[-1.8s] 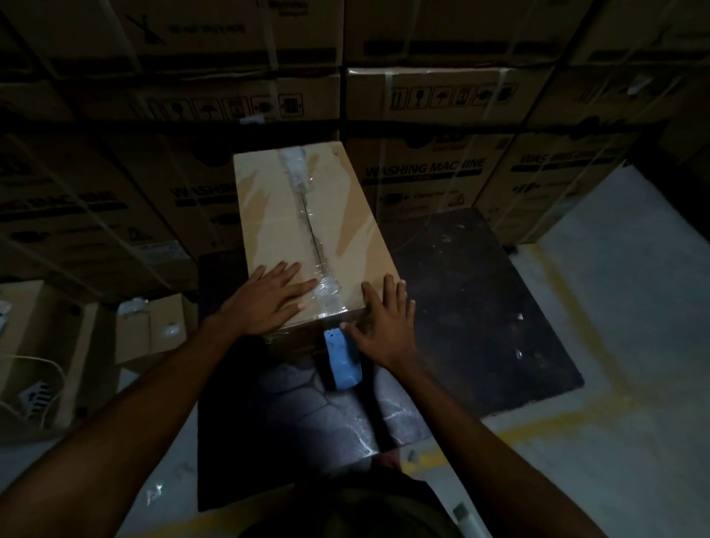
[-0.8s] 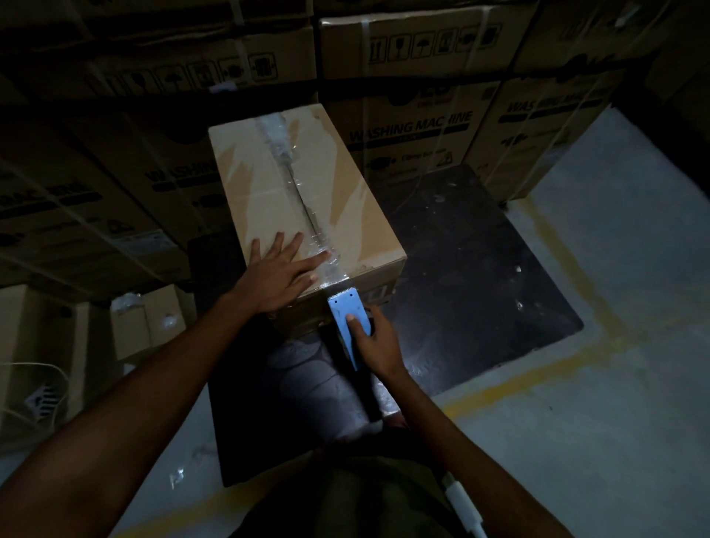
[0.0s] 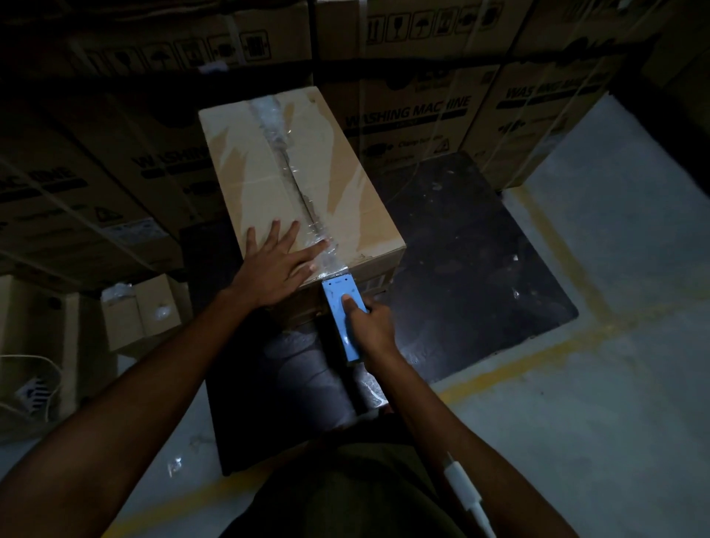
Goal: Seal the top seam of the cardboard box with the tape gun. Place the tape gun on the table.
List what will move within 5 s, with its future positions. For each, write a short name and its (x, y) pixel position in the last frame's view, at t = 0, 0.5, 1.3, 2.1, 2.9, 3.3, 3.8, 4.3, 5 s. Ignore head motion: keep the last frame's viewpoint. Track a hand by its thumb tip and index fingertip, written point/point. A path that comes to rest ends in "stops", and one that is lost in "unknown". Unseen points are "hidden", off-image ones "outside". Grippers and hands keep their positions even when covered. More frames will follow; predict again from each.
blue tape gun with clear tape roll: (344, 318) (342, 329) (369, 330) (388, 329) (390, 316) (364, 292) (354, 274) (346, 247) (345, 212)
left hand: (313, 261)/(325, 237) (313, 261)/(326, 236) (335, 277)/(326, 232) (344, 286)/(327, 225) (330, 273)/(324, 226) (337, 243)/(346, 210) (332, 224)/(333, 207) (320, 199)/(320, 198) (323, 172)/(322, 171)
right hand: (347, 297)/(346, 307) (345, 306)/(345, 323) (372, 315)/(369, 307) (394, 317)/(389, 306) (365, 328)/(390, 295) (359, 279)/(364, 266) (359, 244)/(343, 258) (355, 203)/(326, 228) (353, 162)/(342, 162)

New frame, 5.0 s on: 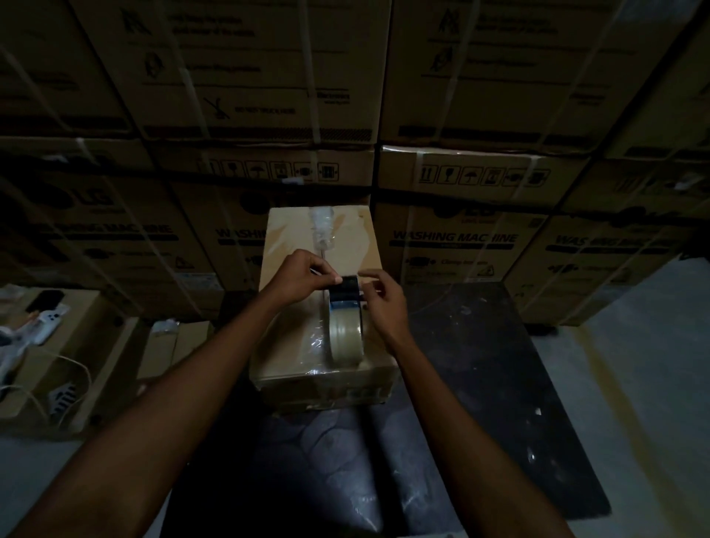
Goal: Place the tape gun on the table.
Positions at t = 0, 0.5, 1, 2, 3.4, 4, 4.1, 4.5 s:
left hand: (338, 282)/(337, 281) (334, 283)/(332, 281) (332, 281)/(332, 277) (342, 324)/(351, 309) (337, 332)/(342, 318) (312, 336)/(317, 327) (304, 314)/(307, 307) (320, 271)/(322, 267)
right hand: (364, 281)/(356, 278) (359, 277)/(356, 279) (349, 275)/(349, 278) (358, 266)/(351, 279) (334, 268)/(339, 269) (329, 261)/(333, 260) stops

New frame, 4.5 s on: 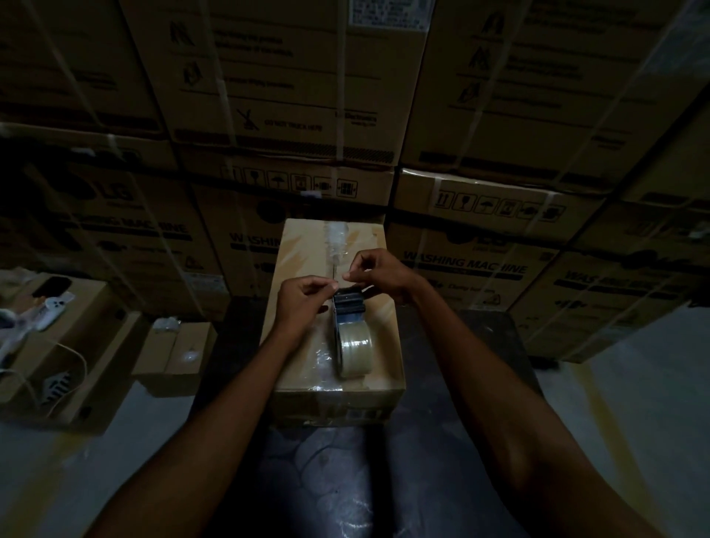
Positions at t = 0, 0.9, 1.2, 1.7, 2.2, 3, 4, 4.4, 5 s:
left hand: (334, 287)/(336, 284) (340, 281)/(343, 283) (343, 279)/(346, 280) (343, 279)/(345, 276) (343, 273)/(348, 274) (343, 277)/(349, 274) (349, 278)/(347, 266) stops
right hand: (344, 279)/(352, 277) (364, 287)/(364, 288) (367, 287)/(368, 288) (364, 285)/(366, 276) (367, 286)/(367, 278) (368, 287)/(368, 282) (373, 285)/(372, 279) (358, 281)/(364, 286) (366, 273)/(364, 284)

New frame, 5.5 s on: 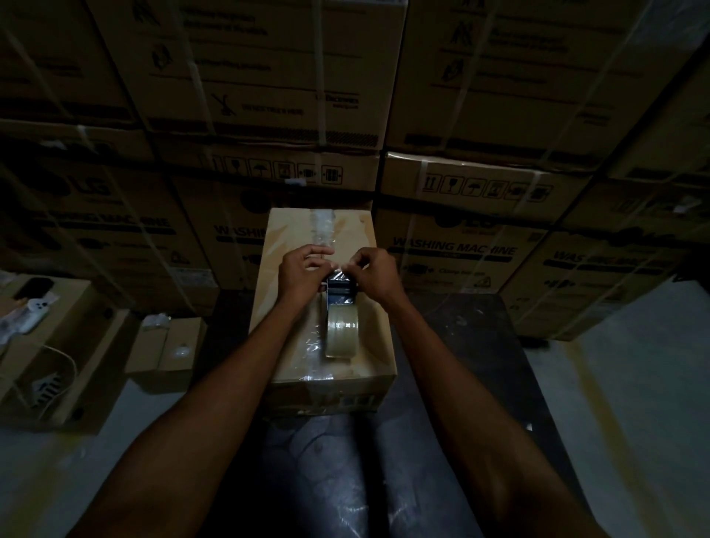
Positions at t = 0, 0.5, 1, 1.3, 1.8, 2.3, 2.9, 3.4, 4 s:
blue tape gun with clear tape roll: (341, 316) (341, 315) (341, 316) (341, 315) (341, 317) (396, 315) (413, 368) (401, 376) (402, 376)
left hand: (334, 267)/(331, 255) (331, 265)/(330, 254) (331, 265)/(330, 254) (330, 266)/(329, 254) (332, 267)/(330, 253) (347, 312)/(345, 293) (378, 348)/(362, 313) stops
right hand: (346, 265)/(351, 273) (357, 258)/(352, 270) (358, 266)/(353, 273) (353, 302)/(358, 298) (346, 319)/(350, 305) (406, 317)/(404, 305) (420, 360)/(417, 362) (407, 365)/(410, 373) (406, 356)/(415, 359)

